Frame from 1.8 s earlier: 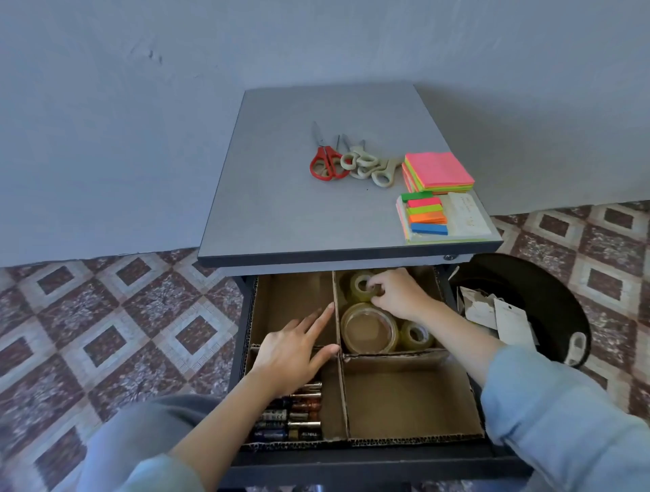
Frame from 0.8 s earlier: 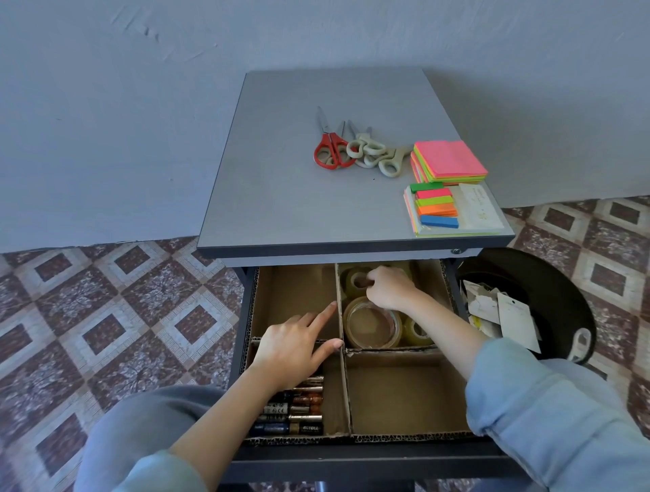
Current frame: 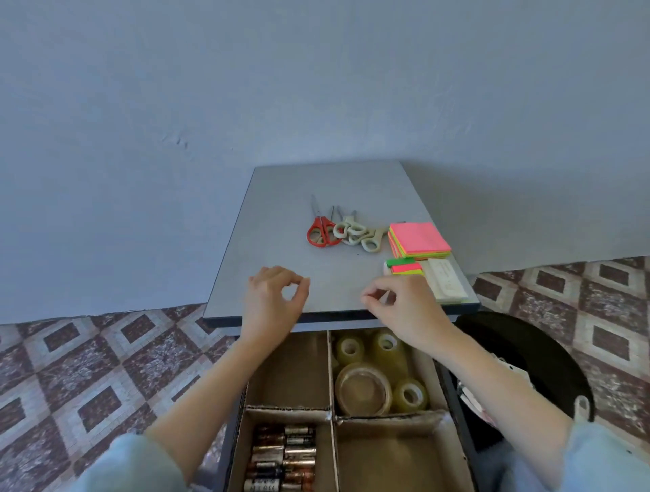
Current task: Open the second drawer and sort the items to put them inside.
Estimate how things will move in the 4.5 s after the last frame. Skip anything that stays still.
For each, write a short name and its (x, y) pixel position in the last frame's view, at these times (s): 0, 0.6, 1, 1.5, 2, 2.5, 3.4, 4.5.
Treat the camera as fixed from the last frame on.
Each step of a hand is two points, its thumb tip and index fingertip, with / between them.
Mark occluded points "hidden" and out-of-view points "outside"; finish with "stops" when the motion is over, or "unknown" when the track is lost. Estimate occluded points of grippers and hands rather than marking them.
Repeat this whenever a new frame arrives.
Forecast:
red-handled scissors: (322, 227) (316, 224) (312, 222) (299, 226) stops
white-handled scissors: (346, 226) (347, 219) (304, 233) (260, 257) (261, 260) (262, 261) (253, 312) (306, 369)
white-handled scissors: (375, 238) (375, 238) (375, 238) (371, 235) (368, 232) (366, 240) (333, 367) (399, 416)
left hand: (304, 280)/(301, 284) (367, 222)/(337, 223) (315, 223)/(294, 237) (267, 265)/(248, 265) (268, 267)/(249, 267) (272, 268)/(250, 268) (262, 325)/(244, 321) (308, 378)/(295, 350)
right hand: (361, 295)/(356, 299) (391, 268)/(385, 273) (387, 254)/(383, 261) (346, 237)/(351, 225) (354, 248)/(348, 237) (344, 247)/(350, 234) (317, 362)/(322, 380) (386, 428)/(393, 430)

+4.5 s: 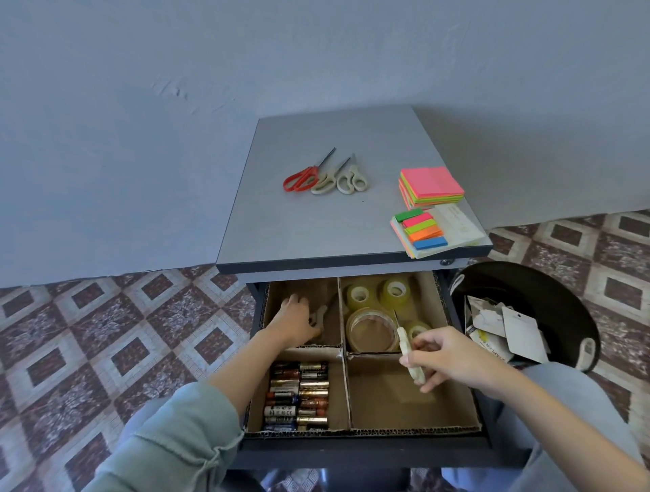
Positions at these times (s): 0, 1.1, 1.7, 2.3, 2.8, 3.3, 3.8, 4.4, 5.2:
red-handled scissors: (307, 175) (307, 175) (307, 175) (307, 175) (299, 180) (279, 211) (278, 209) (275, 212) (274, 354)
white-handled scissors: (318, 315) (287, 321) stops
white-handled scissors: (408, 352) (309, 324) (316, 327) stops
white-handled scissors: (352, 179) (352, 179) (352, 179) (352, 179) (352, 179) (352, 179) (351, 172) (324, 222) (371, 354)
left hand: (320, 323)/(307, 298) (267, 333)/(265, 302) (275, 336)/(271, 312) (294, 220)/(274, 191) (297, 200)/(284, 203) (291, 225)/(261, 213) (290, 221)/(259, 197) (287, 225)/(256, 204) (285, 393)/(257, 358)
right hand: (396, 362)/(402, 364) (282, 325)/(298, 325) (305, 299)/(303, 305) (324, 236)/(318, 221) (329, 236)/(318, 222) (326, 209)/(329, 202) (333, 169)/(352, 166) (310, 228)/(332, 213) (361, 380)/(363, 369)

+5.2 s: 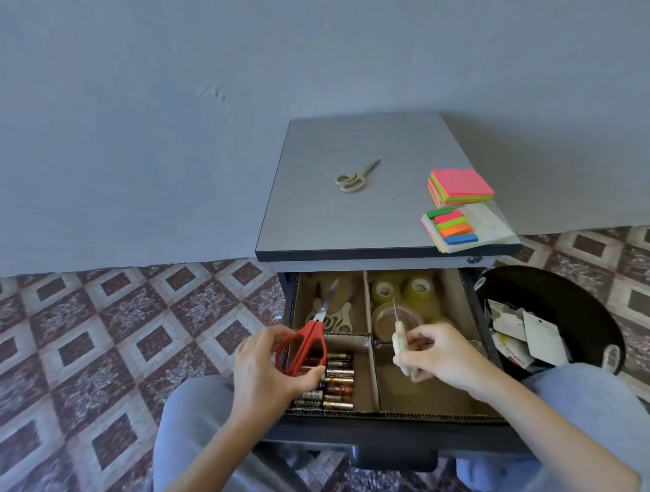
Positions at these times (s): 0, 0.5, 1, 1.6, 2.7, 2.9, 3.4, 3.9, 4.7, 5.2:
red-handled scissors: (313, 335) (336, 302) (333, 310) (324, 317) stops
white-handled scissors: (401, 342) (412, 330) (400, 319) (331, 312) (321, 305) stops
white-handled scissors: (355, 179) (355, 179) (355, 179) (355, 179) (355, 179) (352, 179) (350, 200) (369, 237) (348, 308) (351, 324)
left hand: (324, 370)/(297, 337) (344, 317)/(325, 299) (335, 306)/(325, 285) (308, 300)/(300, 281) (316, 225)/(305, 202) (317, 226)/(306, 204) (316, 225)/(305, 203) (312, 232)/(304, 210) (314, 320)/(297, 288) (315, 319)/(298, 289)
right hand: (392, 365)/(394, 355) (401, 347)/(404, 336) (388, 337)/(393, 323) (321, 317)/(336, 326) (354, 217)/(354, 215) (339, 199)/(340, 173) (334, 207)/(347, 202) (353, 252)/(374, 237) (340, 324)/(358, 327) (323, 326)/(345, 321)

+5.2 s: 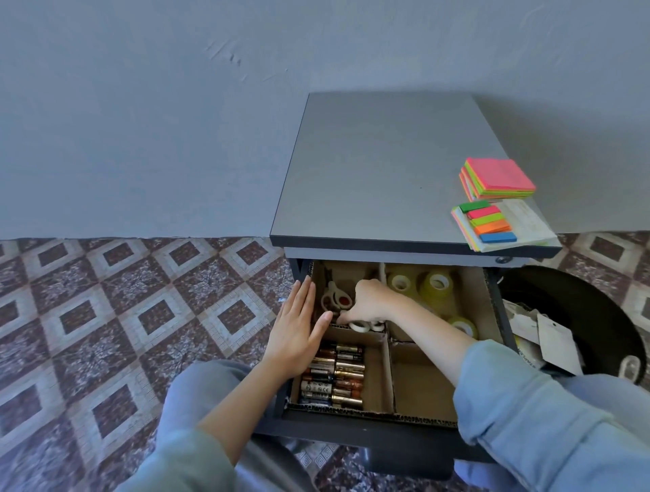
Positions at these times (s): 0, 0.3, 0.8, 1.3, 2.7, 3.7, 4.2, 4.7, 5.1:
white-handled scissors: (366, 318) (366, 321) (358, 297) (364, 306) hidden hidden hidden hidden hidden
blue sticky flags: (498, 237) (498, 237) (498, 237) (498, 237) (498, 237) (500, 231) (509, 230) (455, 195) (460, 206)
left hand: (330, 311)/(312, 277) (333, 307)/(312, 277) (327, 310)/(312, 277) (325, 308)/(311, 281) (484, 240)/(470, 202) (501, 227)/(501, 211) (511, 217)/(506, 209) (443, 196)/(440, 188) (447, 210)/(448, 200)
right hand: (336, 317)/(360, 314) (344, 335)/(358, 332) (348, 306)/(360, 306) (381, 302)/(378, 299) (519, 236)/(536, 209) (516, 230)/(540, 202) (516, 229)/(541, 202) (531, 208)/(529, 204) (515, 216)/(510, 218)

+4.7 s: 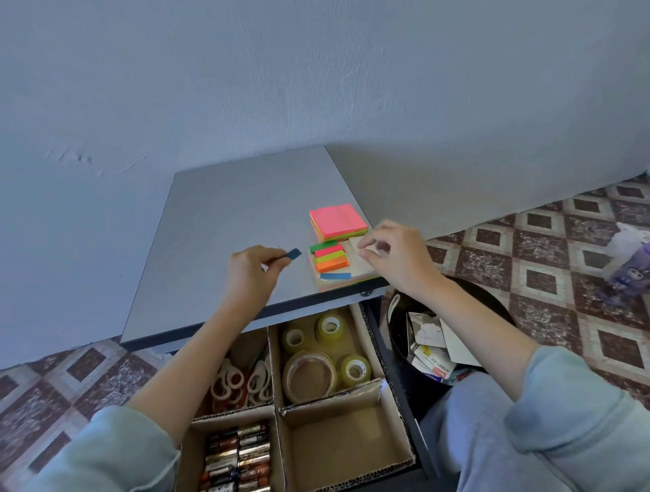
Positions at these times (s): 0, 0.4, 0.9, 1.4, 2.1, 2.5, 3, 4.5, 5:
blue sticky flags: (290, 255) (297, 264) (341, 275) (347, 273) (349, 272) (353, 279) (347, 271) (278, 266) (277, 266)
left hand: (286, 256)/(283, 248) (292, 267)/(292, 257) (322, 298)/(331, 283) (349, 267)/(350, 256) (350, 267)/(351, 255) (325, 303)/(331, 293) (341, 276)/(346, 273) (269, 269)/(269, 259) (269, 268)/(267, 258)
right hand: (356, 248)/(357, 244) (350, 257)/(348, 259) (359, 252)/(354, 251) (361, 253)/(356, 254) (362, 253)/(355, 254) (363, 253)/(356, 255) (362, 252)/(355, 254) (331, 266)/(337, 268) (331, 261)/(331, 259)

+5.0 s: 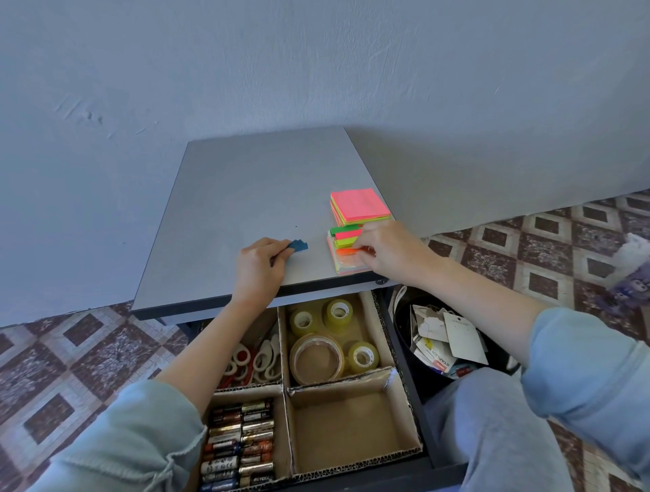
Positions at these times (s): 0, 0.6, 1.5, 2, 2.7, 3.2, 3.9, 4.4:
blue sticky flags: (297, 246) (297, 245) (297, 245) (298, 245) (298, 245) (297, 245) (297, 245) (288, 271)
orange sticky flags: (348, 252) (350, 252) (350, 251) (351, 254) (352, 257) (352, 255) (351, 257) (354, 285)
left hand: (286, 248)/(284, 237) (287, 248)/(285, 238) (287, 248)/(285, 238) (287, 249)/(286, 240) (287, 249)/(287, 240) (287, 248)/(287, 238) (288, 249)/(287, 240) (279, 274)/(284, 261)
right hand: (353, 245)/(351, 244) (362, 242)/(366, 248) (354, 243)/(354, 244) (355, 245)/(348, 238) (357, 257)/(356, 249) (359, 260)/(354, 251) (359, 264)/(354, 255) (359, 301)/(361, 285)

